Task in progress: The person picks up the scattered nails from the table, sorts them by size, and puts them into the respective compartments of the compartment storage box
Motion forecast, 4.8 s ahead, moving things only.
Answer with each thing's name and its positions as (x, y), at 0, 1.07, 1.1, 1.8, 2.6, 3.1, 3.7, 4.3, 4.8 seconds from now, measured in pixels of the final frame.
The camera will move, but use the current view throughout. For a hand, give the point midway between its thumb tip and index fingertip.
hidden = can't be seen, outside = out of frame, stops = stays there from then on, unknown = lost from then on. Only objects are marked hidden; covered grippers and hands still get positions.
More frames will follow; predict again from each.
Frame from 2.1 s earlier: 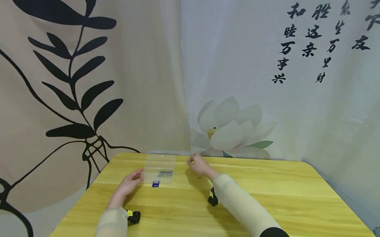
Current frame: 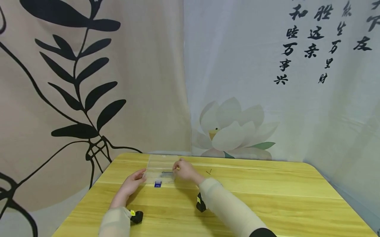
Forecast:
small dark nail: (211, 171) (211, 171) (211, 171) (211, 170) (211, 171) (211, 171) (211, 171) (213, 167) (214, 161)
right hand: (171, 170) (210, 165) (210, 165) (208, 168) (208, 169) (208, 170) (208, 170) (210, 166) (212, 160)

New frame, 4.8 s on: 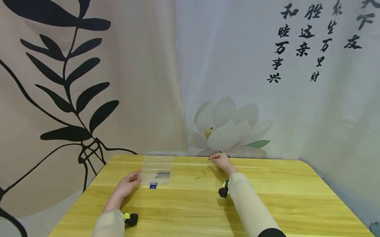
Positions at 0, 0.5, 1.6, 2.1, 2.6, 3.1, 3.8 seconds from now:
small dark nail: (210, 160) (211, 153) (197, 163) (184, 167) (172, 170) (167, 174) hidden
right hand: (207, 160) (208, 152) (194, 163) (181, 167) (170, 170) (165, 174) (176, 167)

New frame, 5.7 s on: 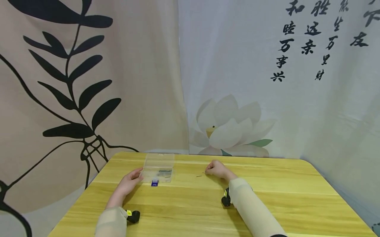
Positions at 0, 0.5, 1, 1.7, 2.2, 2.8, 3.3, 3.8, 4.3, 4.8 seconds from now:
small dark nail: (205, 172) (208, 167) (211, 164) (209, 167) (190, 169) (176, 171) (170, 173) hidden hidden hidden
right hand: (202, 173) (205, 168) (208, 164) (205, 166) (188, 169) (172, 171) (166, 173) (168, 173) (184, 166) (198, 167)

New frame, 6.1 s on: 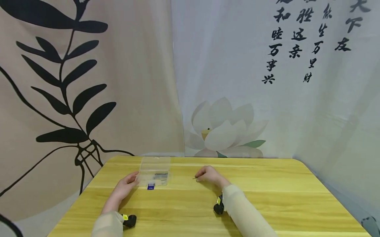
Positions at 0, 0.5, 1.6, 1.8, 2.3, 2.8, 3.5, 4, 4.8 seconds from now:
small dark nail: (194, 178) (195, 180) (197, 172) (197, 172) (197, 172) (194, 171) (181, 169) (171, 170) (162, 173)
right hand: (192, 178) (192, 179) (195, 172) (195, 172) (195, 172) (192, 171) (179, 169) (169, 170) (160, 174)

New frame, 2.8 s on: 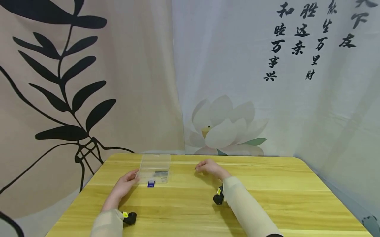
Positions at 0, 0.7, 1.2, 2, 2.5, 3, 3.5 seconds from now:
small dark nail: (194, 169) (181, 167) (172, 168) (162, 170) (160, 172) (160, 172) hidden
right hand: (192, 169) (179, 167) (170, 168) (160, 172) (157, 174) (158, 174) (170, 168)

